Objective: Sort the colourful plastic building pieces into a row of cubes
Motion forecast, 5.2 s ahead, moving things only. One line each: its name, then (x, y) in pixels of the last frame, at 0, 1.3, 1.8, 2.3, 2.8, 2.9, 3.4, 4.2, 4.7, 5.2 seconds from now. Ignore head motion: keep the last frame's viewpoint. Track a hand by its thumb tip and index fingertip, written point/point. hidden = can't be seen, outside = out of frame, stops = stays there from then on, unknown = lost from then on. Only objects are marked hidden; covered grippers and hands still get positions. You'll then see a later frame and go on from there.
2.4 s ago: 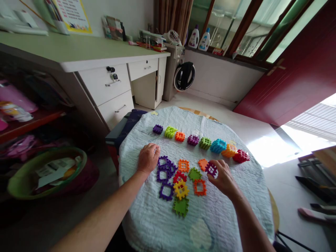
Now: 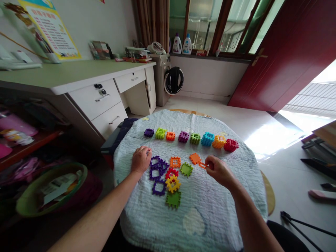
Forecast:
orange square frame piece: (203, 166) (196, 157) (193, 153) (170, 134) stops
orange solid square piece: (195, 159) (195, 159) (193, 155) (170, 136) (169, 135) (170, 135) hidden hidden hidden hidden
green solid square piece: (186, 169) (186, 169) (186, 169) (186, 169) (186, 169) (186, 169) (186, 169) (186, 169) (186, 169) (199, 170)
right hand: (208, 169)/(207, 169) (193, 159)/(198, 157) (191, 157)/(195, 153) (171, 140)/(173, 133) (171, 139)/(171, 132) (170, 140)/(171, 130) (192, 147)/(188, 142) (190, 177)/(190, 179) (188, 174)/(187, 169) (201, 165)/(200, 162)

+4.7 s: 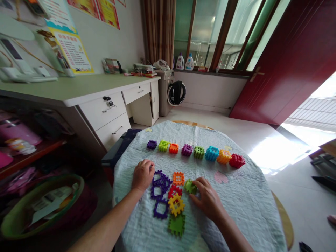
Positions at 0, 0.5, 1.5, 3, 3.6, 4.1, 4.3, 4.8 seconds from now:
green solid square piece: (191, 187) (204, 189) stops
green solid square piece: (176, 224) (176, 224) (176, 224) (194, 206) (214, 186) (204, 188) stops
yellow square window piece: (176, 204) (176, 204) (182, 188) (187, 186) stops
right hand: (192, 193)/(191, 187) (206, 182)/(204, 179) (187, 188)/(186, 195) (198, 204)/(195, 193) (216, 195)/(206, 179) (209, 197)/(199, 181) (209, 198)/(198, 183) (207, 198)/(199, 185)

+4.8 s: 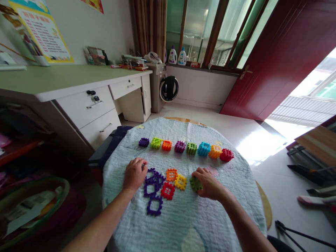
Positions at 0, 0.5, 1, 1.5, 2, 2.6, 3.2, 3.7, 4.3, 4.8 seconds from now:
green solid square piece: (196, 185) (191, 146) (190, 145) hidden hidden hidden hidden hidden hidden hidden
green solid square piece: (196, 183) (192, 145) stops
yellow square window piece: (181, 182) (181, 182) (181, 182) (181, 182) (192, 179) (206, 168) (216, 147) stops
right hand: (200, 192)/(192, 180) (194, 151)/(194, 143) (192, 149)/(192, 142) (185, 188)/(183, 176) (192, 187)/(190, 174) (205, 173)/(204, 166) (219, 151)/(215, 144) (221, 157)/(218, 149) (179, 190)/(174, 177) (179, 177)/(176, 179)

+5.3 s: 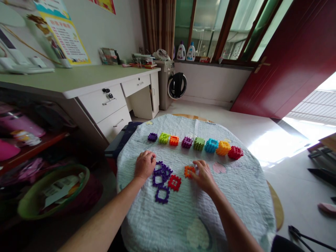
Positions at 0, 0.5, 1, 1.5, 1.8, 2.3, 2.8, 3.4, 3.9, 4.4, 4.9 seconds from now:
orange square window piece: (190, 172) (185, 153) (174, 138) stops
purple square frame piece: (159, 167) (159, 167) (159, 167) (159, 167) (159, 167) (158, 167) (157, 161) (155, 164) stops
purple square frame piece: (159, 179) (159, 179) (159, 179) (159, 179) (159, 179) (159, 179) (159, 179) (159, 179) (158, 180) (153, 177) (152, 173)
left hand: (153, 158)/(155, 158) (153, 159)/(155, 158) (153, 158)/(156, 158) (153, 159)/(155, 157) (153, 158)/(155, 157) (159, 170)/(161, 163) (159, 162)/(161, 160) (154, 155)/(154, 158) (156, 186)/(161, 175) (152, 181)/(155, 179) (151, 181)/(157, 164)
right hand: (192, 172)/(191, 164) (184, 159)/(185, 151) (175, 142)/(177, 138) (181, 145)/(180, 140) (197, 167)/(198, 161) stops

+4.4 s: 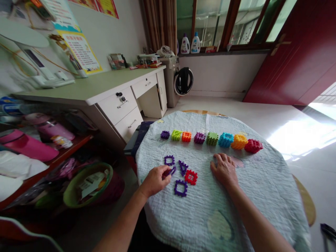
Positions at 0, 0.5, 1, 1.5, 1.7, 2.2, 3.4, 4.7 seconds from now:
purple square frame piece: (169, 160) (169, 160) (169, 160) (170, 160) (169, 160) (166, 149) (166, 134) hidden
purple square frame piece: (170, 172) (168, 169) (169, 161) (170, 160) (169, 160) (166, 149) (166, 133) (165, 133)
left hand: (170, 176)/(172, 174) (169, 176)/(172, 160) (169, 168)/(172, 157) (170, 165)/(171, 157) (168, 165)/(170, 157) (165, 154)/(168, 147) (162, 140)/(167, 135) (180, 198)/(181, 184)

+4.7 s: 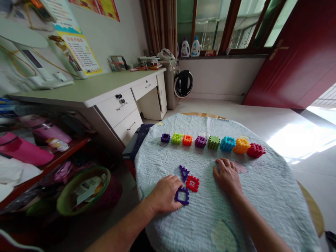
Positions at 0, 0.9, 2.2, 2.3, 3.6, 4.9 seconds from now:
purple square frame piece: (182, 196) (165, 138) (166, 135) (167, 135) hidden hidden
purple triangle piece: (184, 173) (184, 173) (184, 173) (184, 173) (165, 136) (166, 134)
left hand: (181, 206)/(182, 191) (162, 144)/(163, 138) (165, 141)/(169, 129) (169, 142)/(171, 129) (164, 140)/(162, 139) (167, 145)/(168, 144)

